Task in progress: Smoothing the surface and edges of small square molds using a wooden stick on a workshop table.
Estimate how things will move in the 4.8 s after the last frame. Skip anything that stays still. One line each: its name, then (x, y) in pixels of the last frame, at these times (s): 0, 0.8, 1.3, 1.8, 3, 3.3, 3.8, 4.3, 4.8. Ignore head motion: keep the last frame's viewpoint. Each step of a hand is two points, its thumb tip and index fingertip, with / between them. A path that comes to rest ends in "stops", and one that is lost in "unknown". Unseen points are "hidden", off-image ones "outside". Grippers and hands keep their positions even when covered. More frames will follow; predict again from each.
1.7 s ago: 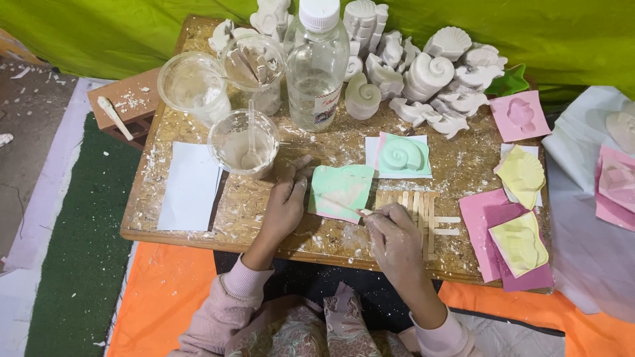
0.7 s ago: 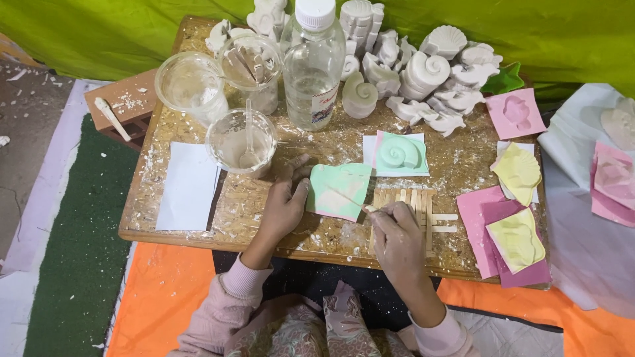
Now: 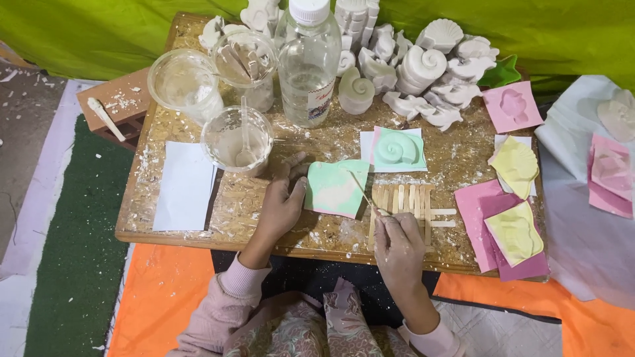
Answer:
wooden craft stick: (364, 193) (342, 194) (331, 200) (334, 198) (323, 210) (315, 208) (326, 192) (317, 193) (311, 198)
left hand: (305, 181)/(309, 157) (302, 181)/(302, 154) (297, 178)/(301, 155) (295, 179)/(300, 156) (294, 180)/(299, 157) (293, 180)/(297, 157) (291, 180)/(298, 155) (285, 201)/(295, 178) (282, 202)/(290, 179)
right hand: (379, 218)/(380, 220) (352, 218)/(356, 212) (343, 225)/(348, 224) (348, 219)/(353, 227) (327, 241)/(331, 238) (316, 238)/(322, 241) (325, 225)/(329, 210) (319, 222)/(325, 211) (309, 224)/(313, 221)

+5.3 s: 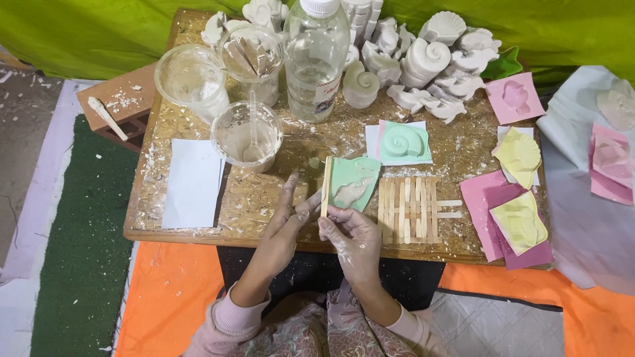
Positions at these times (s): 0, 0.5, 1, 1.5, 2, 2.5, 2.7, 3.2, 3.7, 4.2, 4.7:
wooden craft stick: (326, 187) (342, 144) (261, 106) (288, 129) (320, 137) (375, 132) (408, 140) (371, 174) (347, 188) (342, 185) (359, 184)
left hand: (300, 214)/(294, 175) (291, 211)/(287, 175) (265, 169)/(226, 127) (264, 163)/(225, 124) (258, 164)/(231, 127) (249, 164)/(226, 135) (252, 162)/(216, 136) (295, 208)/(291, 207) (314, 200)/(298, 204) (314, 202)/(300, 211) (314, 202)/(300, 212)
right hand: (322, 222)/(326, 212) (354, 187)/(352, 175) (292, 136)/(295, 124) (326, 136)/(328, 143) (356, 145)/(361, 150) (393, 163)/(396, 155) (422, 177)/(424, 168) (393, 193)/(389, 187) (369, 199)/(368, 205) (366, 195)/(366, 200) (387, 193)/(386, 199)

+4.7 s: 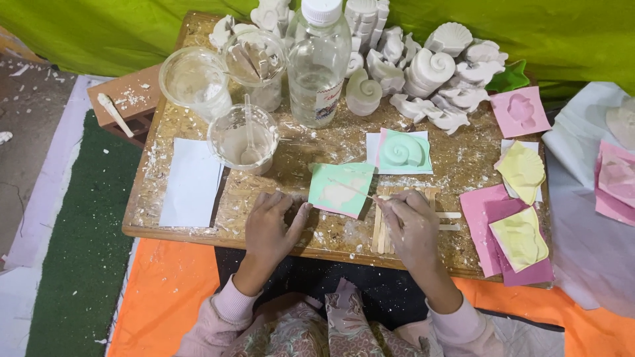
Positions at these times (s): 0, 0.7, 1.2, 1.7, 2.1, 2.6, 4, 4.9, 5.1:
wooden craft stick: (355, 191) (353, 190) (353, 197) (344, 201) (347, 205) (334, 211) (355, 200) (373, 179) (371, 176)
left hand: (308, 207)/(294, 217) (309, 206)/(293, 217) (309, 207)/(295, 216) (309, 206)/(293, 217) (309, 208)/(293, 218) (306, 207)/(297, 206) (306, 207)/(299, 202) (316, 210)/(299, 212) (315, 211)/(299, 210)
right hand: (382, 202)/(381, 208) (379, 201)/(379, 210) (381, 207)/(377, 212) (375, 210)/(371, 216) (378, 222)/(374, 229) (354, 231)/(354, 229) (369, 225)/(369, 218) (399, 190)/(398, 194) (400, 188)/(395, 191)

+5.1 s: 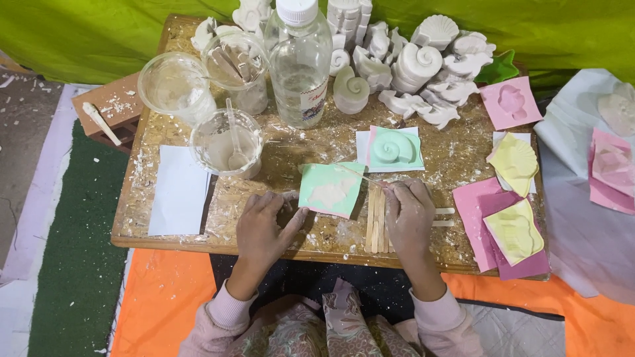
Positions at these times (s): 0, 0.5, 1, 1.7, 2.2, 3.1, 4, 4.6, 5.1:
wooden craft stick: (360, 176) (350, 185) (346, 186) (358, 182) (353, 188) (343, 194) (334, 197) (331, 195) (348, 197)
right hand: (389, 186)/(386, 189) (375, 188)/(369, 192) (374, 187)/(367, 190) (386, 192)/(381, 198) (378, 200)/(374, 205) (368, 210)/(362, 211) (359, 213)/(354, 213) (359, 211)/(352, 214) (374, 215)/(368, 218)

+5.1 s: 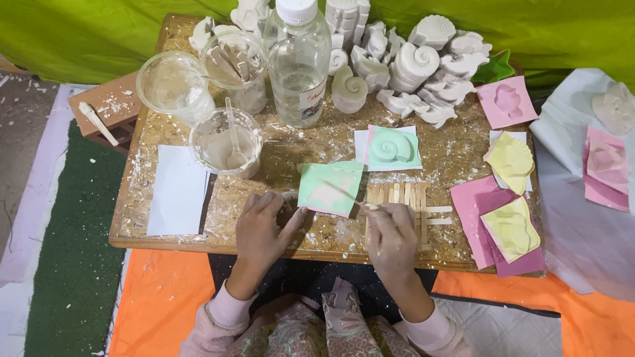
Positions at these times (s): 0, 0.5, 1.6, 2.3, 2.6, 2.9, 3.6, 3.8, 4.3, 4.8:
wooden craft stick: (347, 195) (345, 198) (330, 201) (360, 186) (351, 196) (338, 199) (356, 175) (351, 174) (336, 177) (342, 184)
right hand: (373, 213)/(367, 216) (364, 222)/(361, 226) (330, 225)/(337, 229) (370, 216)/(371, 212) (360, 222)/(361, 220) (339, 226)/(347, 229) (376, 205)/(374, 200) (377, 190)/(374, 188) (364, 187)/(362, 194) (369, 198)/(366, 205)

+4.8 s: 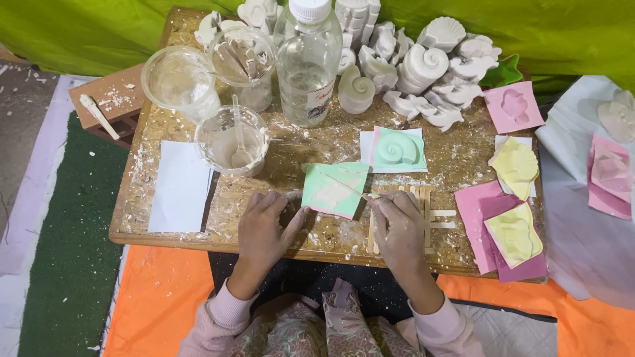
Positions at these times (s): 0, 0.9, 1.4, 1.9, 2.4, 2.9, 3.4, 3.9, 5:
wooden craft stick: (347, 186) (338, 192) (338, 182) (336, 205) (330, 197) (337, 210) (360, 221) (355, 224) (328, 225)
left hand: (308, 210)/(293, 211) (307, 211)/(292, 214) (308, 210)/(292, 216) (306, 210)/(294, 210) (307, 214)/(294, 210) (309, 216)/(292, 215) (297, 206)/(291, 212) (308, 219)/(298, 219) (309, 219)/(296, 224)
right hand: (374, 201)/(371, 208) (367, 197)/(356, 199) (366, 192)/(359, 196) (369, 207)/(358, 211) (361, 197)/(352, 202) (376, 211)/(364, 213) (379, 248)/(377, 239) (361, 256)/(362, 252) (330, 255)/(334, 250)

